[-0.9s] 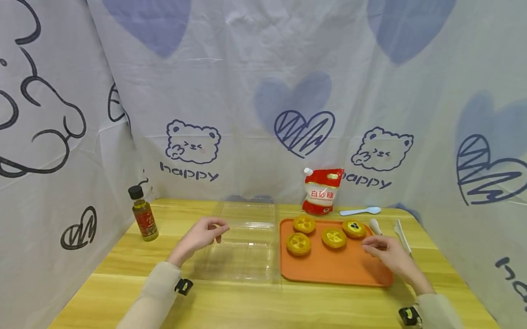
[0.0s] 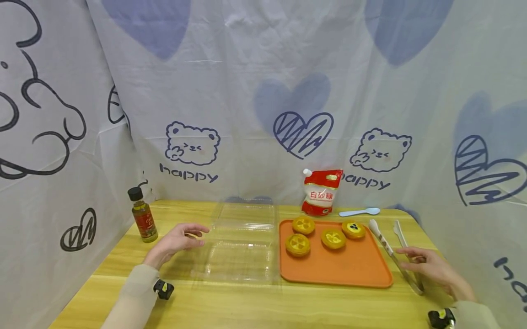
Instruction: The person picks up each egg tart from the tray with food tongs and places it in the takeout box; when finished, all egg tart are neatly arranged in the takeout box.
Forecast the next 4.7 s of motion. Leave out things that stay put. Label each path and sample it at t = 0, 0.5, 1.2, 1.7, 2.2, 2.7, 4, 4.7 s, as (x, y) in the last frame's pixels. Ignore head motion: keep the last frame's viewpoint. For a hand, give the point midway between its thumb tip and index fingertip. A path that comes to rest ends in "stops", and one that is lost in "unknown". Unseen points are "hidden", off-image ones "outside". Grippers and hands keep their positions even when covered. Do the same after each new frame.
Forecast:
white-tipped food tongs: (399, 253) (398, 252) (398, 251) (398, 241) (387, 238) (379, 243) (378, 242) (375, 238)
right hand: (390, 252) (392, 257) (391, 257) (397, 246) (388, 245) (383, 247) (382, 246) (377, 240)

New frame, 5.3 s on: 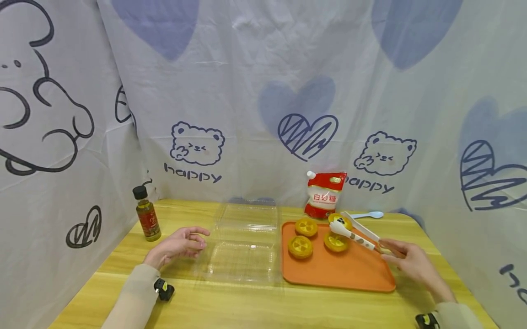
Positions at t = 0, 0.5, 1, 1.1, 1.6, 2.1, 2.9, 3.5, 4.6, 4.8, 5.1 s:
white-tipped food tongs: (366, 238) (347, 235) (328, 237) (324, 236) (312, 237) (301, 238) (288, 246) (279, 249) (263, 248) (259, 249) (255, 249)
egg tart with blueberries: (339, 222) (321, 221) (303, 224) (300, 224) (287, 225) (275, 227) (262, 235) (252, 240) (235, 243) (232, 244) (228, 247)
right hand: (371, 243) (354, 241) (338, 241) (334, 241) (322, 242) (312, 243) (300, 248) (291, 251) (275, 248) (271, 247) (267, 247)

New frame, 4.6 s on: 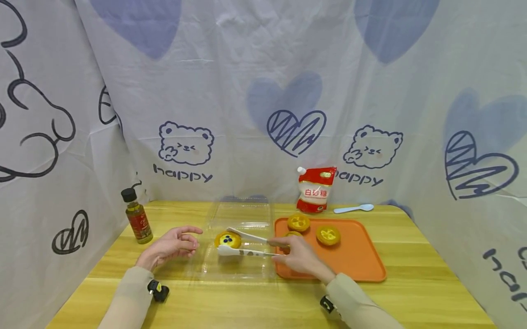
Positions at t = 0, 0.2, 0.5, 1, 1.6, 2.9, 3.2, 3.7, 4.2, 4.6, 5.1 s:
white-tipped food tongs: (256, 246) (252, 247) (247, 247) (243, 245) (244, 243) (265, 234) (275, 235) (294, 235) (311, 236) (323, 236) (339, 237)
egg tart with blueberries: (228, 241) (225, 243) (221, 246) stops
right hand: (267, 245) (264, 244) (259, 244) (254, 242) (256, 239) (277, 235) (287, 236) (304, 237) (319, 238) (331, 238) (345, 240)

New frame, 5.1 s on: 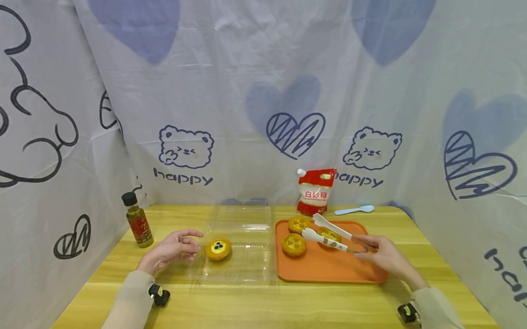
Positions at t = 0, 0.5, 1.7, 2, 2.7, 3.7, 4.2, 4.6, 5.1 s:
white-tipped food tongs: (339, 239) (350, 240) (356, 242) (356, 244) (356, 247) (350, 242) (343, 237) (335, 235) (320, 237)
egg tart with yellow fruit: (330, 237) (330, 237) (330, 237) (330, 237) (330, 237) (323, 234) (317, 227) (309, 226) (293, 228)
right hand: (345, 241) (355, 242) (361, 245) (362, 245) (360, 248) (355, 245) (350, 240) (344, 238) (330, 241)

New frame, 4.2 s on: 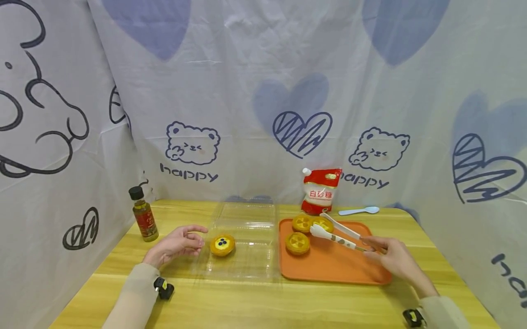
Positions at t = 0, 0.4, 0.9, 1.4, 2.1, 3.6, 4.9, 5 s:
white-tipped food tongs: (348, 238) (339, 235) (324, 237) (312, 238) (292, 247) (265, 255) (254, 256) (254, 256)
egg tart with yellow fruit: (321, 227) (313, 225) (297, 226) (285, 228) (264, 237) (236, 255) (225, 261) (225, 262)
right hand: (354, 241) (348, 239) (334, 241) (323, 242) (304, 249) (278, 252) (267, 250) (267, 250)

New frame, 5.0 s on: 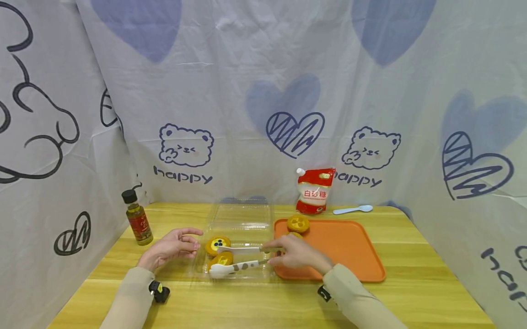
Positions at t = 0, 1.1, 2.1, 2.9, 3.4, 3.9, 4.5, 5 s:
white-tipped food tongs: (249, 257) (260, 255) (251, 255) (269, 244) (285, 239) (303, 236) (318, 243) (321, 247)
right hand: (262, 251) (273, 248) (265, 249) (281, 241) (297, 240) (313, 239) (325, 244) (328, 247)

